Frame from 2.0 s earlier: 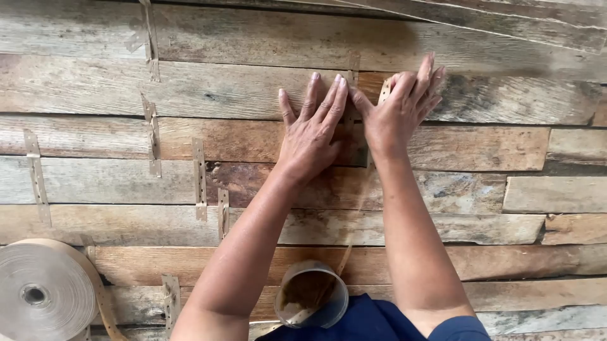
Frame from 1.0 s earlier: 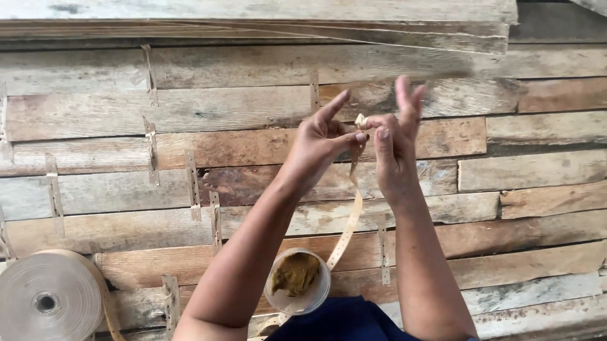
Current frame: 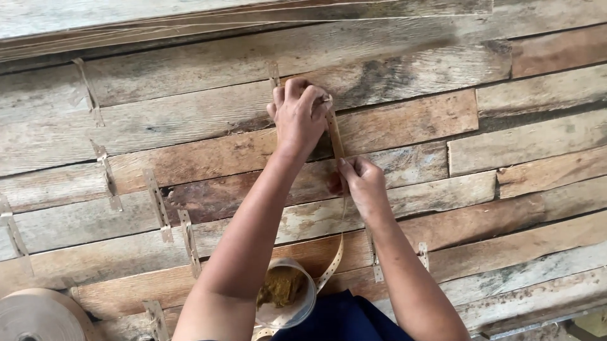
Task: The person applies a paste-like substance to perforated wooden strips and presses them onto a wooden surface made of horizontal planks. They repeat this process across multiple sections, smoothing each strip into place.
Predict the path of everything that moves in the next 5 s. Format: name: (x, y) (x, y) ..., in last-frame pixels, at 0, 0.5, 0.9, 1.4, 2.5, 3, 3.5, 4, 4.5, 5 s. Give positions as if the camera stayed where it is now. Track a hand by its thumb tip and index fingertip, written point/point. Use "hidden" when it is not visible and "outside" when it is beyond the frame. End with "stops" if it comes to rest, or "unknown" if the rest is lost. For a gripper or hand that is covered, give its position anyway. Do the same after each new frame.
long perforated paper tape strip: (343, 199) (340, 197) (341, 199) (338, 204) (343, 221) (331, 228) (332, 216) (333, 209) (349, 208) (370, 216)
left hand: (328, 107)/(320, 98) (328, 107)/(322, 98) (330, 116)/(334, 110) (334, 130)/(333, 105) (342, 167)/(333, 105) (345, 170)/(332, 105) (341, 164)/(323, 98) (334, 167)/(322, 99) (339, 170)/(321, 98) (338, 169)/(327, 101)
right hand: (338, 158)/(337, 172) (333, 158)/(331, 171) (330, 158)/(328, 171) (330, 162)/(335, 177) (337, 180)/(339, 186) (334, 159)/(336, 168) (331, 120)/(368, 115) (326, 95)/(369, 93) (337, 117)/(367, 104) (335, 154)/(361, 132)

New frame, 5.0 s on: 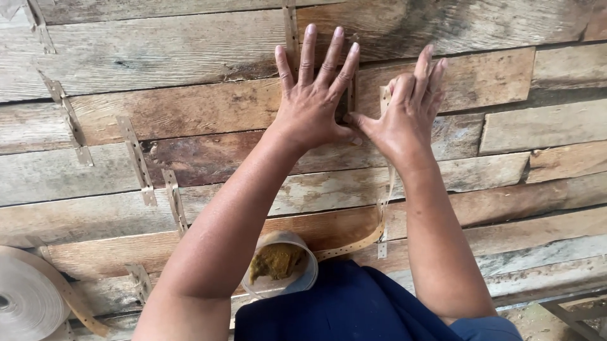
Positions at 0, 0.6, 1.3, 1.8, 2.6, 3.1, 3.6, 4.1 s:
long perforated paper tape strip: (387, 194) (388, 227) (379, 325) outside (276, 293) (227, 338) outside outside
left hand: (357, 136)/(357, 47) (374, 129)/(363, 50) (411, 287)/(440, 203) outside (250, 312)/(261, 321) outside outside outside
right hand: (354, 117)/(391, 93) (368, 108)/(393, 114) (434, 265)/(436, 255) outside (310, 303)/(309, 291) (265, 298)/(260, 265) outside outside

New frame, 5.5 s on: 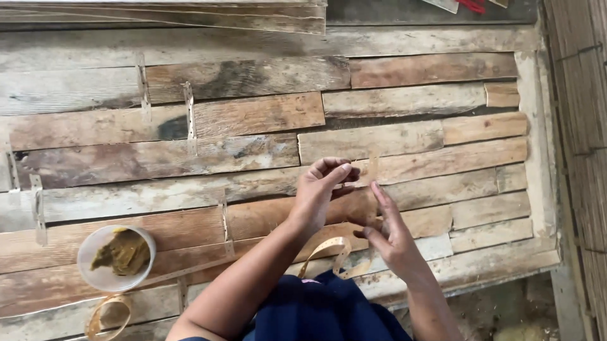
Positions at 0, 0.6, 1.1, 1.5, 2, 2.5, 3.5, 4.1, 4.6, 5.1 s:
long perforated paper tape strip: (346, 237) (382, 191) (384, 153) (367, 129) (359, 129) (356, 133) (349, 151) (350, 150) (356, 131) (357, 141)
left hand: (348, 169)/(348, 165) (371, 147)/(370, 146) (369, 93)/(364, 53) (337, 74)/(333, 51) (337, 77)/(339, 45) (337, 73)/(360, 48) (355, 79)/(354, 56) (359, 101)/(355, 53) (346, 93)/(355, 49) (354, 100)/(346, 44)
right hand: (365, 230)/(371, 185) (380, 199)/(390, 158) (390, 102)/(382, 104) (376, 67)/(368, 75) (360, 60)/(354, 69) (352, 66)/(349, 74) (353, 94)/(349, 105) (358, 98)/(354, 110) (359, 75)/(361, 84) (343, 59)/(382, 52)

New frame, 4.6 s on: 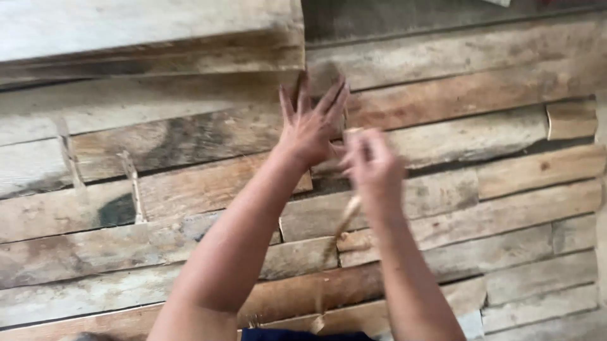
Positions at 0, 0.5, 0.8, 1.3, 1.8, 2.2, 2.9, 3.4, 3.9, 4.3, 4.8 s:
long perforated paper tape strip: (343, 220) (352, 206) (350, 191) (359, 205) (354, 250) (368, 274) outside outside outside outside outside
left hand: (336, 142)/(346, 80) (349, 149)/(334, 73) (350, 150)/(335, 70) (347, 152)/(343, 74) (360, 127)/(350, 77) (414, 173)/(412, 154) outside unknown
right hand: (347, 135)/(351, 146) (332, 91)/(387, 78) (335, 63)/(387, 47) (339, 127)/(380, 97) (339, 160)/(377, 127) (387, 194)/(401, 183) outside outside outside outside outside

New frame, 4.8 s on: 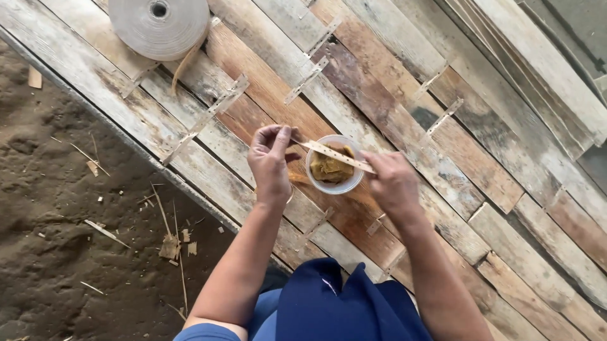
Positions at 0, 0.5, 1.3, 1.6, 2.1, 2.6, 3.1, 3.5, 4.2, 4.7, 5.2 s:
long perforated paper tape strip: (340, 157) (427, 172) (385, 161) (369, 161) (517, 225) (581, 305) (487, 258) (491, 254) stops
left hand: (288, 127)/(285, 130) (296, 141)/(294, 140) (299, 140)/(297, 143) (253, 122)/(249, 126) outside outside (516, 188)/(525, 186) (523, 188)/(533, 188) (536, 189)/(541, 185) (527, 186)/(546, 167) (532, 195)/(536, 194)
right hand: (368, 177)/(358, 162) (588, 172)/(566, 178) (305, 190)/(326, 155) (308, 190)/(331, 153) outside (563, 310)/(544, 310) (512, 234)/(500, 235) (512, 232)/(497, 233) (512, 226)/(500, 226) stops

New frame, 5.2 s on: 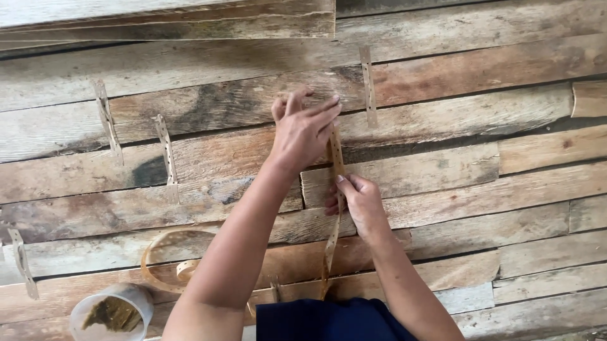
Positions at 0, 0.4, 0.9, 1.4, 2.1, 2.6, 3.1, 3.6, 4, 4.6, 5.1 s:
long perforated paper tape strip: (332, 242) (332, 246) (332, 246) (340, 242) (336, 241) (336, 239) (335, 235) (328, 238) (326, 242) (321, 240) (324, 227)
left hand: (336, 119)/(340, 110) (339, 129)/(342, 107) (346, 152)/(343, 105) (348, 170)/(342, 105) (347, 171)/(343, 105) (337, 185)/(341, 106) (335, 182)/(341, 106) (351, 168)/(341, 105) (353, 179)/(342, 106) (351, 180)/(341, 105) (343, 174)/(339, 103)
right hand: (337, 176)/(330, 189) (334, 177)/(329, 191) (335, 177)/(329, 187) (336, 195)/(341, 193) (369, 199)/(369, 170) (352, 185)/(361, 181) (343, 187)/(346, 196) (338, 189)/(347, 187) (339, 187)/(347, 193) (328, 190)/(328, 200) (340, 143)/(368, 131)

